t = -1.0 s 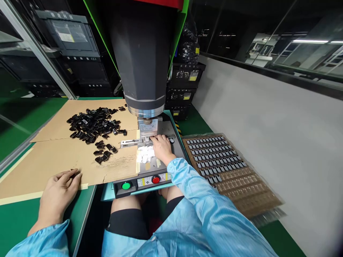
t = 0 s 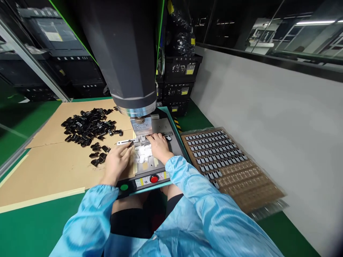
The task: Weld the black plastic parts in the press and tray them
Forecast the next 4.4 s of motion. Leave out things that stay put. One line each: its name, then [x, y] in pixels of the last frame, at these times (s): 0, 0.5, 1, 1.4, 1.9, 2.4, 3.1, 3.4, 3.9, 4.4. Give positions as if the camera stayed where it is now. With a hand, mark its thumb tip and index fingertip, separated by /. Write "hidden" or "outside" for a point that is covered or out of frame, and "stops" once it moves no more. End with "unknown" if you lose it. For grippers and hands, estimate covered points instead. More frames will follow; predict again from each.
small black plastic part: [130, 144] [144, 140] [143, 138] hidden hidden hidden [143, 138] [142, 146] [142, 172] [140, 176]
small black plastic part: [147, 137] [147, 138] [148, 138] hidden hidden hidden [150, 137] [149, 144] [148, 170] [153, 172]
left hand: [131, 148]/[130, 145] [146, 143]/[143, 137] [123, 185]/[124, 167] [128, 182]/[128, 166] [139, 166]/[137, 157] [143, 161]/[142, 158] [148, 139]/[144, 138] [145, 149]/[142, 144] [145, 177]/[141, 170] [139, 176]/[141, 169]
right hand: [154, 144]/[146, 136] [152, 143]/[147, 136] [178, 170]/[174, 156] [172, 168]/[169, 157] [149, 156]/[146, 154] [153, 156]/[148, 153] [146, 137]/[149, 133] [149, 148]/[148, 142] [147, 175]/[148, 166] [153, 172]/[152, 164]

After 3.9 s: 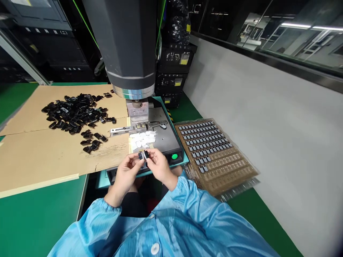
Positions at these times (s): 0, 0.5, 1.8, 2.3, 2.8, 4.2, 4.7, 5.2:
small black plastic part: [140, 156] [138, 159] [144, 163] [145, 163] [146, 163] hidden hidden [180, 168]
small black plastic part: [146, 154] [151, 155] [151, 161] [152, 163] [152, 163] [203, 167] [211, 169] [206, 163]
left hand: [143, 160]/[139, 154] [138, 159]/[139, 154] [142, 164]/[143, 156] [146, 168]/[145, 159] [147, 169]/[145, 159] unknown
right hand: [145, 159]/[145, 151] [151, 155]/[150, 148] [150, 163]/[150, 159] [151, 162]/[150, 161] [151, 163]/[151, 162] [199, 169]/[200, 164] [209, 172]/[211, 168] [184, 172]/[184, 165]

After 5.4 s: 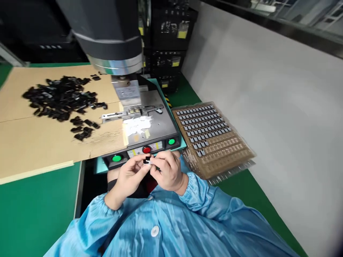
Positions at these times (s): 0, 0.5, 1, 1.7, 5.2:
small black plastic part: [147, 160] [139, 164] [140, 162] [144, 162] [210, 150]
left hand: [149, 168]/[148, 155] [141, 168]/[143, 158] [141, 167]/[143, 157] [143, 167]/[146, 155] unknown
right hand: [155, 163]/[151, 159] [147, 164]/[140, 163] [147, 165]/[143, 162] [149, 162]/[147, 161] [211, 151]/[212, 149]

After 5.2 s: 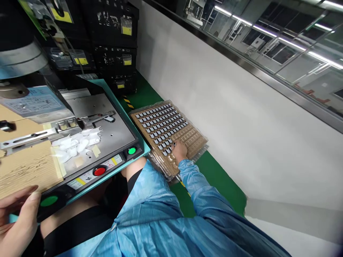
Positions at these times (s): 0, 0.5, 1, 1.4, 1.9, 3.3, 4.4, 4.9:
small black plastic part: hidden hidden hidden hidden hidden hidden [5, 164] [65, 123]
small black plastic part: hidden hidden hidden hidden hidden hidden [64, 131] [70, 120]
right hand: [174, 146]/[175, 143] [143, 138]/[140, 135] [94, 142]/[90, 137] [87, 140]/[86, 138] [87, 140]/[87, 140] [82, 129]/[71, 120] [71, 132]/[60, 128] [77, 125]/[73, 119]

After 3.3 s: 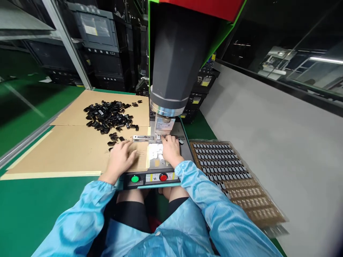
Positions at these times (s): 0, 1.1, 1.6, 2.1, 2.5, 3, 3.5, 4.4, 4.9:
small black plastic part: hidden [133, 150] [158, 138] [159, 137] hidden hidden hidden [157, 138] [161, 168]
small black plastic part: hidden [160, 143] [162, 137] [164, 137] hidden hidden hidden [168, 139] [166, 166]
left hand: [136, 150]/[133, 142] [131, 154]/[132, 151] [160, 140]/[158, 137] [142, 170]/[144, 154] [136, 176]/[141, 160] [160, 160]/[151, 145] [162, 154]/[152, 142] [161, 141]/[157, 138] [163, 173]/[158, 165]
right hand: [165, 145]/[162, 137] [161, 145]/[157, 141] [163, 141]/[162, 137] [184, 166]/[184, 153] [190, 174]/[186, 162] [169, 155]/[169, 145] [170, 152]/[169, 143] [167, 142]/[166, 137] [164, 172]/[164, 162]

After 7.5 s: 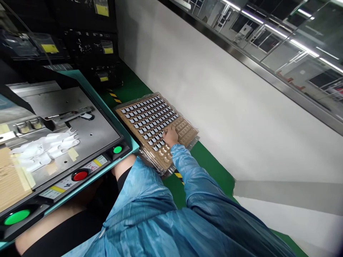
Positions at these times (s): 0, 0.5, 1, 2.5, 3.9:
right hand: [165, 133]/[166, 129] [166, 131]/[166, 127] [135, 126]/[132, 122] [72, 127]/[68, 124] [4, 146]/outside

